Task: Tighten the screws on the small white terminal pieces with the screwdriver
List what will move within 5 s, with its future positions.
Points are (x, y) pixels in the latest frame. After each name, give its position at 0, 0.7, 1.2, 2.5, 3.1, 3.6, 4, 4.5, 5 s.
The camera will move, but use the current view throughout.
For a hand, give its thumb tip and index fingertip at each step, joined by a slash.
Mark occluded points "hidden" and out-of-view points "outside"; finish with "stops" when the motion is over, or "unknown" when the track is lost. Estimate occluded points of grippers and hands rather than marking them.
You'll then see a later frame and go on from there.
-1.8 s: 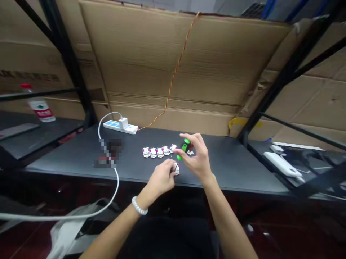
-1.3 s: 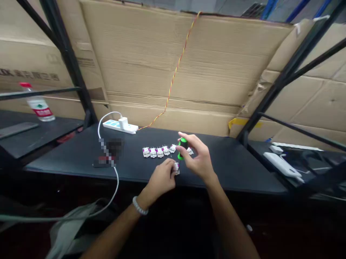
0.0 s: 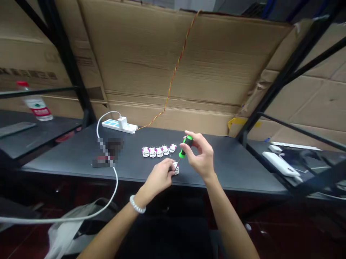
right hand: (182, 144)/(183, 133) (180, 144)/(186, 135) (180, 147)/(179, 134) (179, 148)/(179, 136) (183, 148)/(179, 132) (182, 147)/(178, 130) (185, 148)/(180, 130) (178, 150)/(176, 135) (181, 149)/(177, 131)

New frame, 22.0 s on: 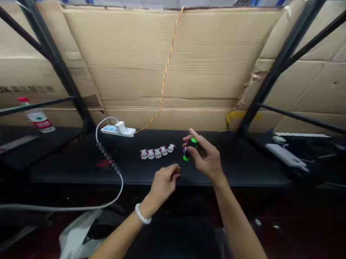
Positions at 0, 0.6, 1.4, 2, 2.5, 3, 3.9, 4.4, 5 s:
green and black screwdriver: (190, 150) (180, 150) (182, 150) stops
right hand: (188, 148)/(189, 129) (177, 149)/(174, 135) (177, 150)/(175, 139) (184, 148)/(177, 133) (181, 149)/(178, 137) (181, 150)/(177, 136) (182, 151)/(177, 138) (178, 149)/(178, 138) (183, 148)/(178, 135)

